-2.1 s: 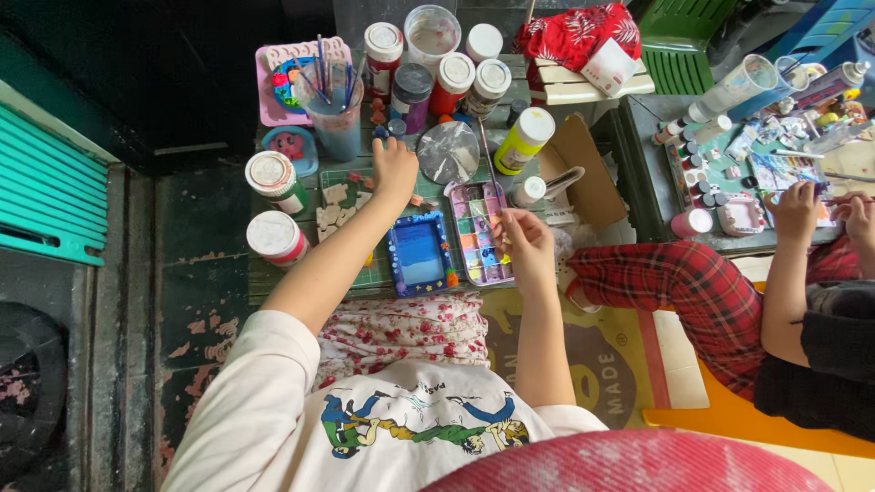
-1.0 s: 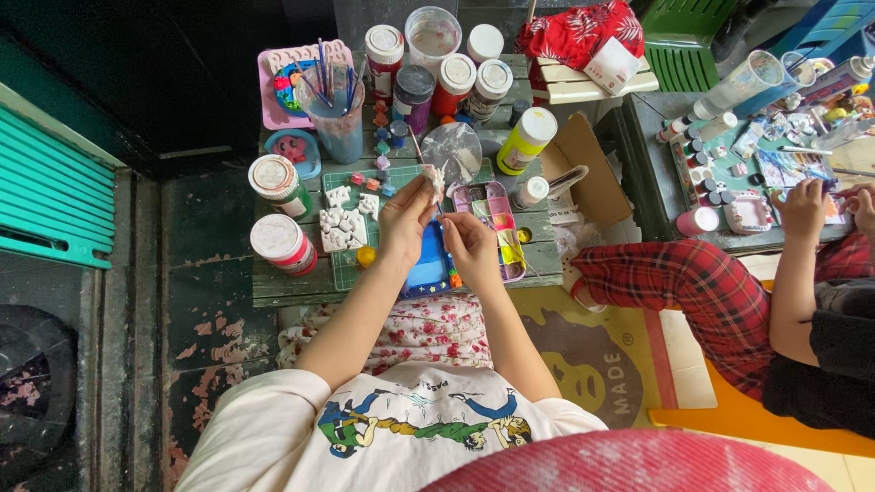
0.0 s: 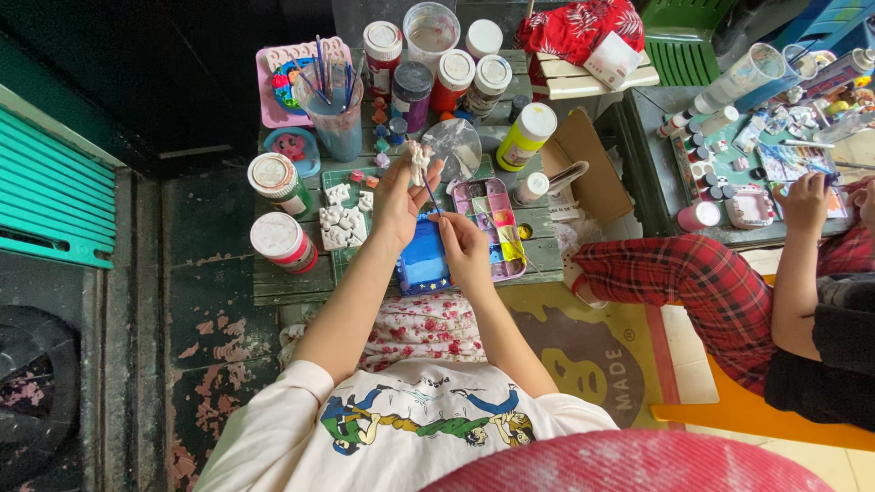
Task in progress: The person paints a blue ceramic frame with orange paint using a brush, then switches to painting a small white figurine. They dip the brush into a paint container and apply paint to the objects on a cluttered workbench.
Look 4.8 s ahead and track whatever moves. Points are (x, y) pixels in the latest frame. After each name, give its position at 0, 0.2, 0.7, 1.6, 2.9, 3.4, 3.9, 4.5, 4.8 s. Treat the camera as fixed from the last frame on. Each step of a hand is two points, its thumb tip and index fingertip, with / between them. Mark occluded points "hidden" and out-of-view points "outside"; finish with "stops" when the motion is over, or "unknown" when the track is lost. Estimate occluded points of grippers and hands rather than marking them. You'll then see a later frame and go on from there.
thin paintbrush with dark blue handle: (433, 200) (418, 195) (394, 160) (512, 161) (591, 264) (590, 254) (494, 146) (386, 36) (382, 8)
crumpled paint-stained white tissue: (418, 163) (404, 152) (376, 98) (430, 83) (405, 93) stops
strip of mini paint pots: (372, 180) (372, 180) (372, 180) (372, 180) (372, 180) (372, 180) (372, 180) (360, 92) (366, 88)
left hand: (407, 161)/(417, 149) (395, 159)/(412, 154) (371, 105)/(386, 100) (428, 89)/(421, 73) (412, 287)/(424, 288) (432, 261)/(441, 267) (392, 252)/(402, 257) (292, 230)/(299, 223) (279, 218)/(288, 212)
right hand: (442, 222)/(432, 219) (424, 216)/(420, 209) (413, 189)/(395, 194) (535, 203)/(518, 201) (630, 287)/(624, 276) (615, 270)/(611, 267) (522, 179)/(497, 164) (365, 94)/(376, 69) (371, 83)/(379, 56)

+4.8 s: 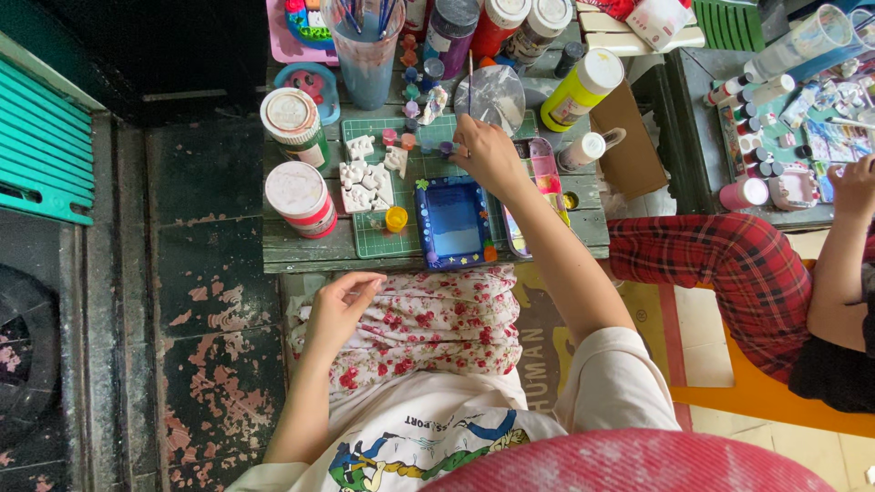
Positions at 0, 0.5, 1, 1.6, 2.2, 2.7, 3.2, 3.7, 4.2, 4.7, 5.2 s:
thin paintbrush with dark blue handle: (470, 93) (528, 18) outside outside (496, 97) (532, 219) (558, 253) (533, 247) (609, 273) (679, 183) (683, 197)
small orange paint jar: (487, 63) (487, 63) (487, 63) (472, 50) (457, 37) (467, 302) (452, 314) (430, 323) (428, 312) (421, 246) (427, 253)
small black jar cap: hidden hidden hidden hidden (478, 45) (493, 294) (477, 308) (457, 319) (500, 312) (596, 172) (566, 183)
strip of mini paint pots: (435, 146) (410, 134) stops
left hand: (378, 286)/(382, 278) (367, 271)/(374, 265) (359, 256)/(368, 252) (345, 249)/(355, 245) (357, 209)/(352, 181) (479, 327)/(468, 306) (456, 326)/(432, 338) (431, 328)/(408, 339) (417, 307)/(404, 330) (447, 259)/(442, 249) (450, 258)/(444, 241)
right hand: (453, 156)/(464, 135) (499, 79)/(501, 50) (469, 42)/(471, 37) (466, 37)/(463, 26) (472, 68)/(490, 39) (485, 293)/(516, 294) (475, 324)/(506, 304) (464, 349)/(487, 313) (503, 328)/(547, 323) (591, 182)/(618, 187) (598, 208)/(626, 206)

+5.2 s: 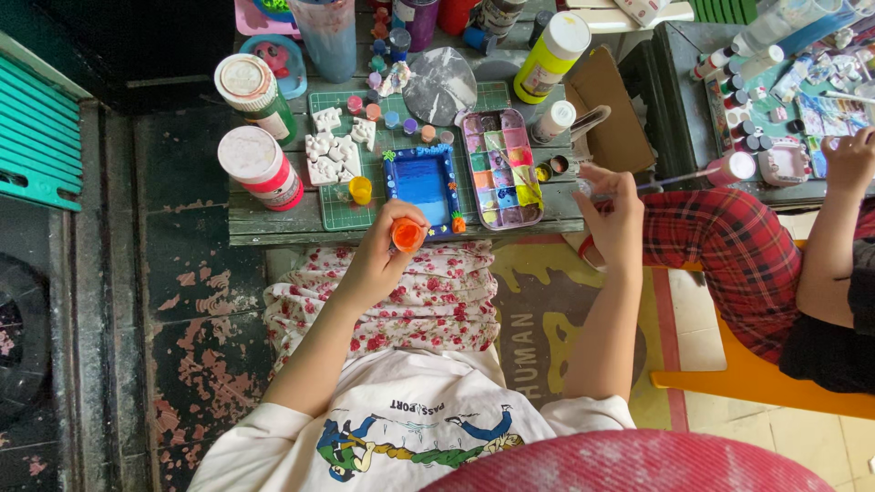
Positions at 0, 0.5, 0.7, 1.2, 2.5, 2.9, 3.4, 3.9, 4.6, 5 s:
thin paintbrush with dark blue handle: (659, 182) (515, 280) (459, 298) (414, 292) (520, 212) (513, 214) (515, 215) (514, 211) (553, 192) (587, 197)
small orange paint jar: (406, 235) (382, 241) (376, 246) (372, 252) (343, 228) (346, 231) (345, 230) (370, 211) (497, 84) (504, 83)
left hand: (425, 239)/(418, 222) (398, 241)/(388, 227) (388, 247)/(379, 231) (382, 252)/(372, 234) (367, 224)/(362, 219) (368, 229)/(363, 224) (367, 228)/(362, 223) (390, 221)/(386, 209) (506, 99)/(499, 73) (514, 90)/(505, 57)
right hand: (577, 194)/(604, 192) (603, 333)/(545, 300) (494, 317)/(488, 305) (430, 294)/(433, 298) (535, 214)/(529, 214) (522, 218)/(518, 217) (519, 213)/(516, 215) (517, 214)/(517, 215) (573, 196)/(564, 196) (616, 213)/(605, 210)

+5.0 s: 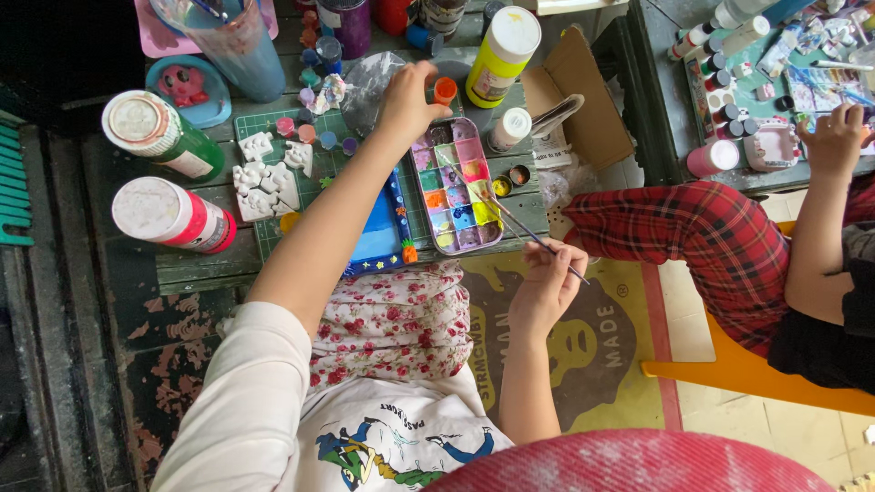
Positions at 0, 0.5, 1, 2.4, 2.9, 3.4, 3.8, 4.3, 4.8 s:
thin paintbrush with dark blue handle: (533, 236) (451, 250) (403, 278) (409, 293) (435, 399) (377, 408) stops
small orange paint jar: (443, 93) (422, 103) stops
blue decorated ceramic frame: (380, 230) (380, 230) (367, 224) (373, 231) (330, 251) (326, 265) stops
left hand: (450, 106)/(435, 68) (301, 277)/(321, 291) (307, 291)/(332, 296) (314, 289)/(323, 249) (237, 370)/(243, 287) (216, 393)/(225, 301) (218, 395)/(224, 304) (221, 398)/(229, 304) (226, 391)/(232, 301)
right hand: (566, 254)/(554, 250) (473, 271)/(463, 258) (425, 301)/(418, 286) (426, 317)/(418, 299) (455, 437)/(464, 415) (388, 437)/(405, 416) (388, 434)/(403, 417) (390, 430)/(403, 418) (396, 439)/(411, 423)

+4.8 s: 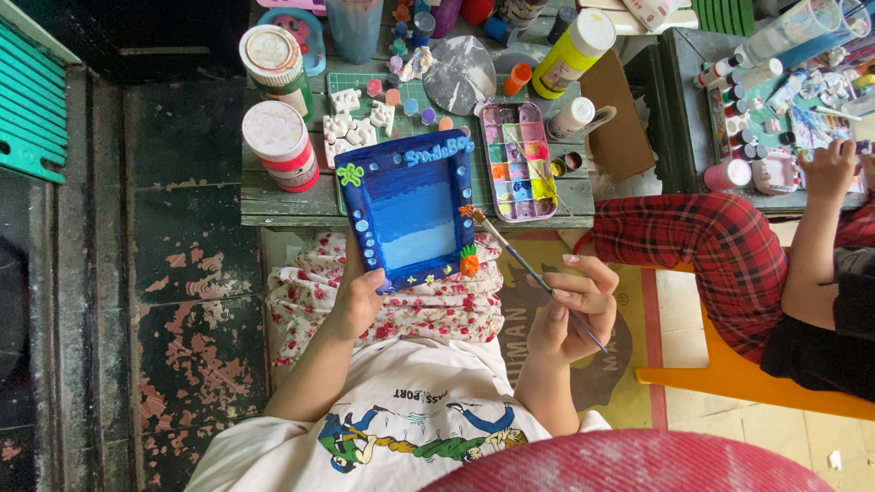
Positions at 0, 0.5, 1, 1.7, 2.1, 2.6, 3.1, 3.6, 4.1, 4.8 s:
thin paintbrush with dark blue handle: (540, 282) (536, 282) (544, 267) (531, 265) (535, 264) (539, 263) (535, 263) (531, 260) (531, 250) (541, 241)
blue decorated ceramic frame: (409, 212) (411, 211) (412, 202) (410, 200) (410, 199) (408, 196) (406, 196) (408, 195) (405, 185) (401, 179)
left hand: (378, 273)/(371, 209) (381, 273)/(371, 208) (383, 263)/(376, 200) (383, 262)/(374, 199) (383, 260)/(374, 196) (381, 257)/(372, 193) (380, 257)/(372, 194) (381, 255)/(372, 193) (378, 247)/(369, 185) (373, 241)/(365, 180)
right hand: (557, 299)/(561, 293) (550, 295)/(555, 292) (560, 280)/(564, 277) (545, 278)/(550, 278) (548, 278)/(552, 276) (554, 277)/(558, 274) (548, 275)/(555, 276) (539, 269)/(548, 272) (543, 259)/(550, 263) (552, 257)/(559, 257)

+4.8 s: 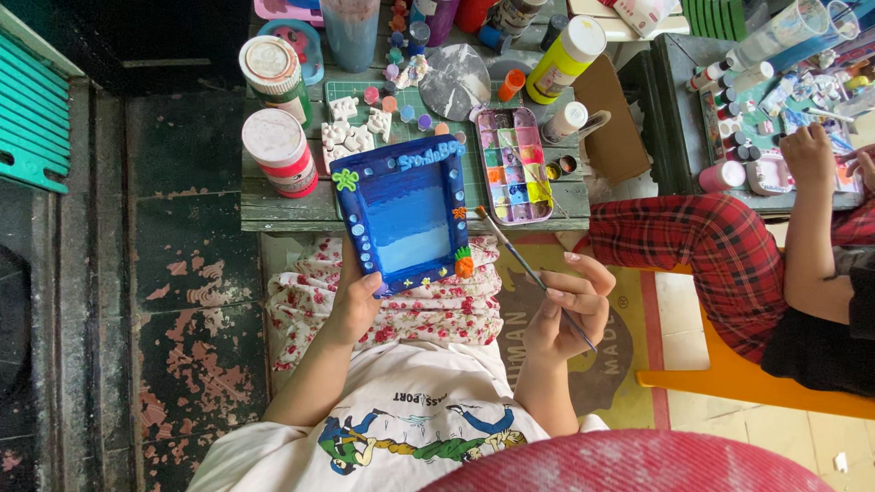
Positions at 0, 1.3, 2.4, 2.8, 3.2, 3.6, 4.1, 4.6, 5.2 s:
thin paintbrush with dark blue handle: (537, 280) (527, 272) (576, 255) (527, 261) (526, 260) (551, 245) (584, 197) (580, 212) (566, 214)
blue decorated ceramic frame: (402, 216) (397, 209) (390, 204) (391, 203) (391, 201) (390, 195) (411, 104) (387, 111) (363, 106)
left hand: (376, 278)/(367, 215) (367, 271)/(363, 208) (356, 259)/(361, 202) (359, 260)/(362, 202) (359, 260)/(360, 200) (355, 254)/(358, 196) (351, 138)/(410, 118) (330, 150)/(374, 127) (319, 157)/(315, 115)
right hand: (548, 296)/(554, 295) (544, 286)/(547, 281) (599, 283)/(599, 275) (548, 284)/(550, 277) (546, 278)/(548, 273) (577, 266)/(577, 262) (607, 228)/(604, 221) (602, 236)/(601, 228) (588, 238)/(590, 232)

